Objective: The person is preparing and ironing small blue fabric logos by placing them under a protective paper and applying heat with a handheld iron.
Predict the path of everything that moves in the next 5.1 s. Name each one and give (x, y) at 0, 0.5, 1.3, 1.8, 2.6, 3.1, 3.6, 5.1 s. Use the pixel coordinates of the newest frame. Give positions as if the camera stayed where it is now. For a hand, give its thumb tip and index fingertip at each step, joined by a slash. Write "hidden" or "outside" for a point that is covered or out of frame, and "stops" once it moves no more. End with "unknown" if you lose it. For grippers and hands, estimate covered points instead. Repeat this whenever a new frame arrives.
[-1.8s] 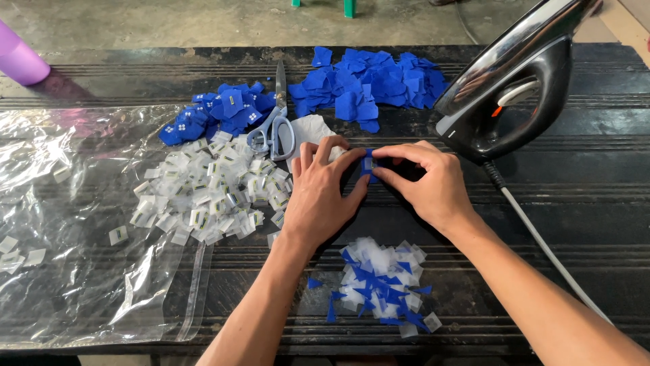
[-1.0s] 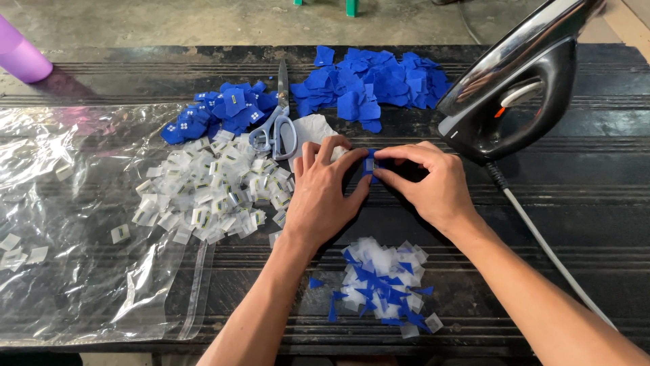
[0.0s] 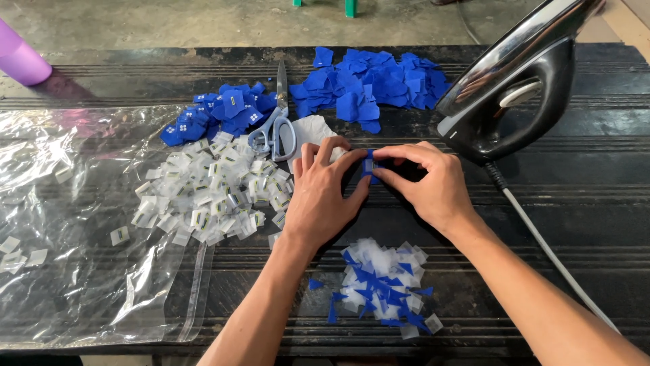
black and chrome iron: (515, 87) (515, 87) (515, 87) (515, 87) (515, 87) (515, 87) (515, 87) (490, 107)
white protective paper: (314, 137) (314, 137) (314, 137) (321, 135) (383, 166) stops
left hand: (366, 182)/(363, 158) (366, 182)/(363, 158) (344, 171)/(352, 144) (319, 153)/(327, 145) (371, 170)/(364, 149) (374, 184)/(360, 161) stops
right hand: (376, 172)/(374, 153) (377, 171)/(374, 154) (390, 152)/(387, 146) (393, 149)/(387, 143) (399, 157)/(400, 139) (394, 157)/(394, 146) (379, 170)/(385, 161) (524, 33)/(522, 103)

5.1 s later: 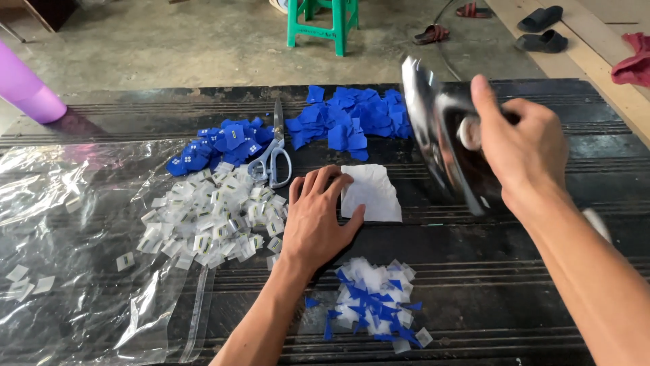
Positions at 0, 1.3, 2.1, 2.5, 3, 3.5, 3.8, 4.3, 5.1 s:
black and chrome iron: (457, 137) (455, 190) (456, 191) (453, 138) (476, 114) (478, 114) (473, 120) stops
white protective paper: (370, 193) (368, 193) (368, 194) (369, 193) (369, 194) (371, 194) (370, 194) (361, 178) (323, 177)
left hand: (363, 207)/(351, 182) (366, 208)/(351, 182) (365, 209)/(350, 182) (365, 209)/(350, 184) (365, 209)/(351, 179) (367, 233)/(365, 196) (365, 225)/(360, 206) (350, 193)/(353, 186) (315, 197)/(319, 192)
right hand: (477, 79)/(482, 134) (407, 158)/(450, 175) (412, 163)/(447, 156) (474, 92)/(474, 120) (527, 96)/(510, 117) (530, 108)/(510, 123) (519, 137)/(523, 141) (400, 176)/(404, 179) (372, 199)/(368, 192)

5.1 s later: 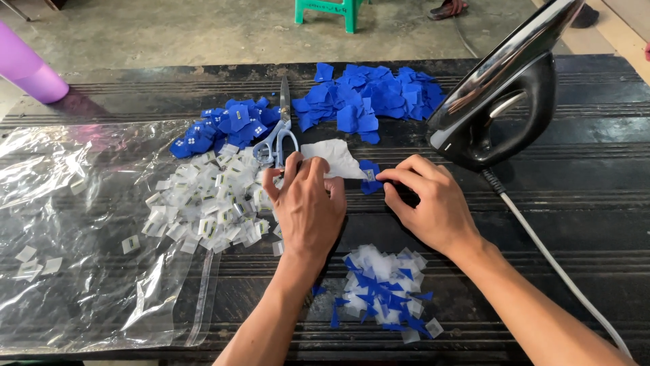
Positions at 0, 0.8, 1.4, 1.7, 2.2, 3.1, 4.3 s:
white protective paper: (331, 161) (316, 148) stops
clear logo transfer film: (369, 176) (369, 178) (370, 179) (370, 182) (371, 182) (384, 189) hidden
left hand: (322, 181)/(327, 176) (356, 175)/(352, 163) (368, 195)/(360, 168) (369, 199)/(361, 168) (369, 201)/(365, 172) (368, 201)/(363, 173) (363, 192)/(365, 175)
right hand: (383, 185)/(379, 177) (378, 187)/(377, 168) (368, 188)/(372, 170) (373, 187)/(373, 176) (376, 187)/(376, 179) (385, 176)/(386, 185) (379, 181)/(379, 160)

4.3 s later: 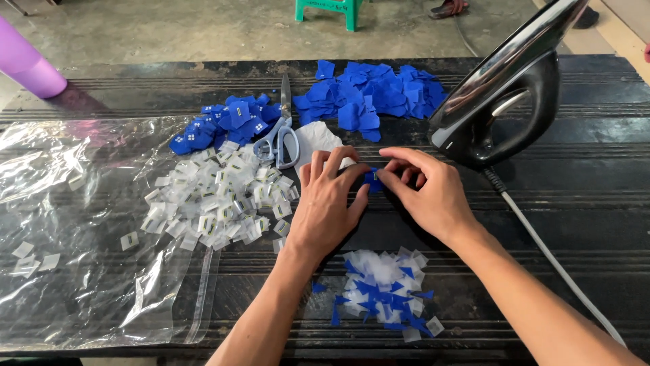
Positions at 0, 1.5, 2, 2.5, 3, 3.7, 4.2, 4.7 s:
small blue fabric piece: (373, 180) (244, 115) stops
small blue fabric piece: (370, 135) (370, 135) (370, 135) (370, 135) (371, 134) (372, 164) (374, 175) (380, 174)
clear logo transfer film: hidden hidden (349, 186) (361, 169) (352, 167) (340, 165) stops
left hand: (364, 188)/(366, 171) (265, 87)/(264, 91) (292, 119)/(340, 117) (366, 165)/(367, 152) (357, 168)/(362, 167) (349, 162)/(352, 163) (345, 159)/(348, 158) (346, 161)/(350, 157)
right hand: (381, 177)/(380, 156) (366, 166)/(370, 166) (350, 188)/(351, 192) (365, 170)/(358, 167) (378, 151)/(374, 135) (384, 183)/(376, 176) (387, 190)/(373, 174) (387, 187)/(377, 189)

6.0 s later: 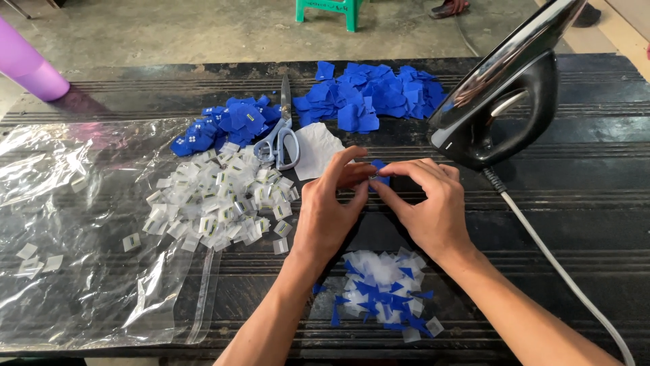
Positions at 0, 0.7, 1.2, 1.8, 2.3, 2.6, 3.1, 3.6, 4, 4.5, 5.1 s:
left hand: (366, 186)/(368, 148) (369, 185)/(369, 147) (365, 188)/(354, 134) (365, 186)/(344, 135) (371, 194)/(366, 153) stops

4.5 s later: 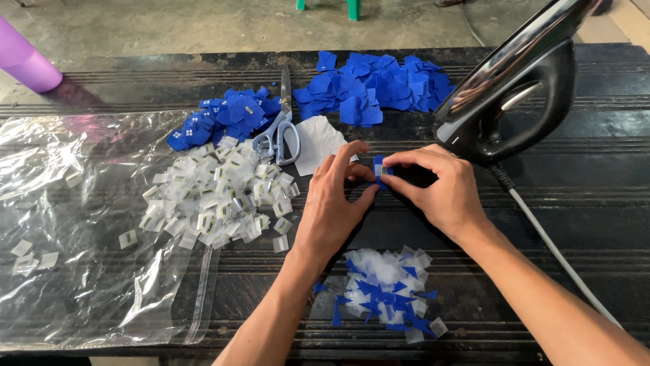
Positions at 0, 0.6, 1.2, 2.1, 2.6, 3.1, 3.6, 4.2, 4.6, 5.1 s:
white protective paper: (319, 143) (319, 143) (319, 143) (319, 143) (319, 143) (322, 143) (323, 140) (326, 140) (358, 145) (377, 150)
left hand: (375, 192)/(370, 149) (376, 194)/(369, 150) (376, 192)/(369, 148) (375, 192)/(368, 148) (351, 171)/(351, 145) (335, 166)/(322, 142) (315, 174)/(309, 142) (319, 156)/(314, 137) (373, 182)/(393, 164) (352, 155)/(346, 137)
right hand: (385, 179)/(383, 161) (384, 176)/(384, 160) (384, 177)/(384, 161) (386, 177)/(387, 156) (385, 174)/(386, 156) (395, 158)/(393, 151) (396, 159)/(393, 154) (398, 157)/(391, 155) (429, 133)/(401, 135) (402, 152)/(407, 144)

